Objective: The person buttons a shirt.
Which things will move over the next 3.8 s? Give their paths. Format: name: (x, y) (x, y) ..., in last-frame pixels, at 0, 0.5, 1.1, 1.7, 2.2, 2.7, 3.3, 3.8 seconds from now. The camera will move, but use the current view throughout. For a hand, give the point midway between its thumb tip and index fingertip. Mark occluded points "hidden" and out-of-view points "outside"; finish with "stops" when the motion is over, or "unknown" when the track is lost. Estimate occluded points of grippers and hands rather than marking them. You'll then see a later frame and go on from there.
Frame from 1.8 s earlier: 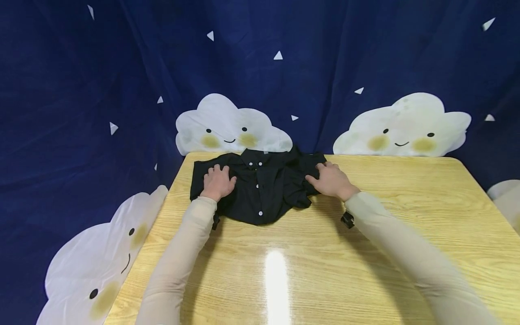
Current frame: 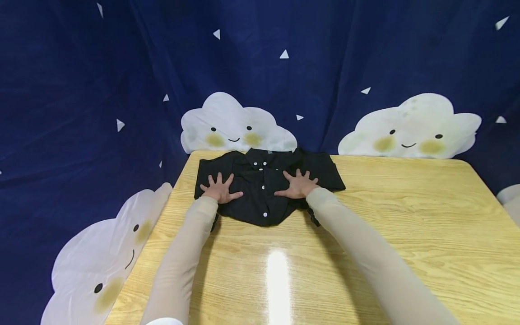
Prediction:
black button-up shirt: (270, 186) (272, 187) hidden hidden (298, 193) (307, 193) hidden hidden

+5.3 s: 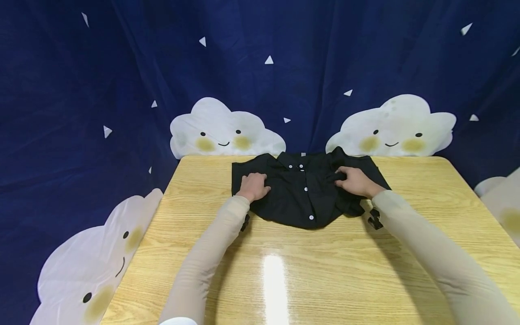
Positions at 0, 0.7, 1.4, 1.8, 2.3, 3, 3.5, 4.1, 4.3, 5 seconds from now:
black button-up shirt: (309, 189) (309, 198) (308, 207) (308, 210) (309, 216) stops
left hand: (272, 181) (264, 198) (269, 201) (279, 204) (280, 209) (283, 199) (283, 191) (283, 192) (283, 192) (289, 213)
right hand: (337, 179) (345, 194) (338, 197) (340, 199) (339, 201) (336, 198) (337, 190) (337, 189) (336, 190) (332, 209)

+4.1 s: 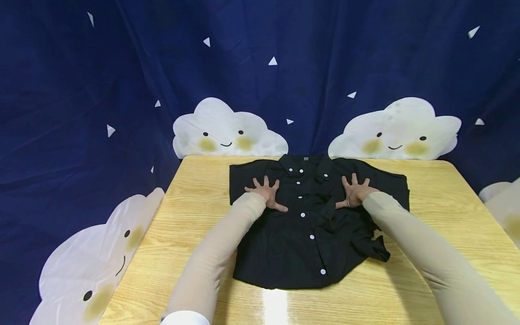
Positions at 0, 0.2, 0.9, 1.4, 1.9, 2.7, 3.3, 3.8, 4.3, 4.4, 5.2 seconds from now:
black button-up shirt: (312, 219) (312, 219) (313, 221) (313, 221) (313, 224) (313, 225) (314, 227) stops
left hand: (285, 194) (285, 194) (291, 214) (279, 230) (274, 233) (269, 238) (271, 236) unknown
right hand: (339, 192) (339, 192) (334, 211) (346, 221) (348, 235) (349, 257) (351, 269) (357, 291) (373, 300) (366, 282) (358, 236)

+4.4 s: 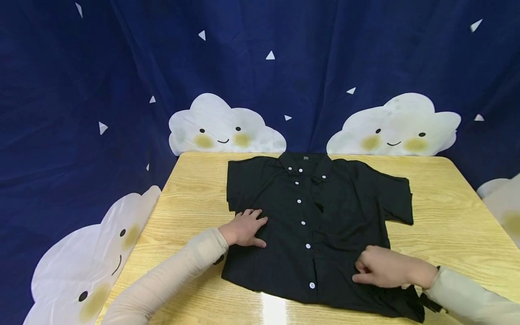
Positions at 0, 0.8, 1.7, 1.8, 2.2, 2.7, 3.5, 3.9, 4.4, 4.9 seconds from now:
right hand: (364, 280) (356, 234) (351, 198) (350, 197) (350, 194) (349, 194) (345, 176) (331, 171) (317, 172) (317, 171)

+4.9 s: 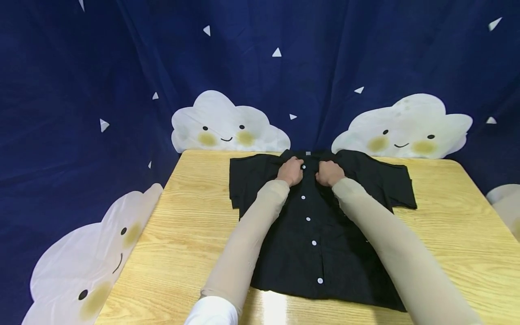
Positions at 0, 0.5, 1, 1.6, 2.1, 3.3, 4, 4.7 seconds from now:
right hand: (322, 172) (324, 169) (322, 167) (319, 164) (313, 164) stops

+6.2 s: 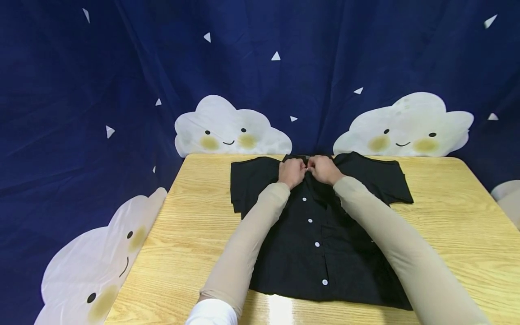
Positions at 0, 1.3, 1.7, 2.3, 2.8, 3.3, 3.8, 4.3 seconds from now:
left hand: (306, 170) (306, 168) (305, 167) (300, 179) (303, 180) (304, 180) (308, 185) (309, 187)
right hand: (312, 169) (315, 168) (315, 176) (313, 181) (315, 185) stops

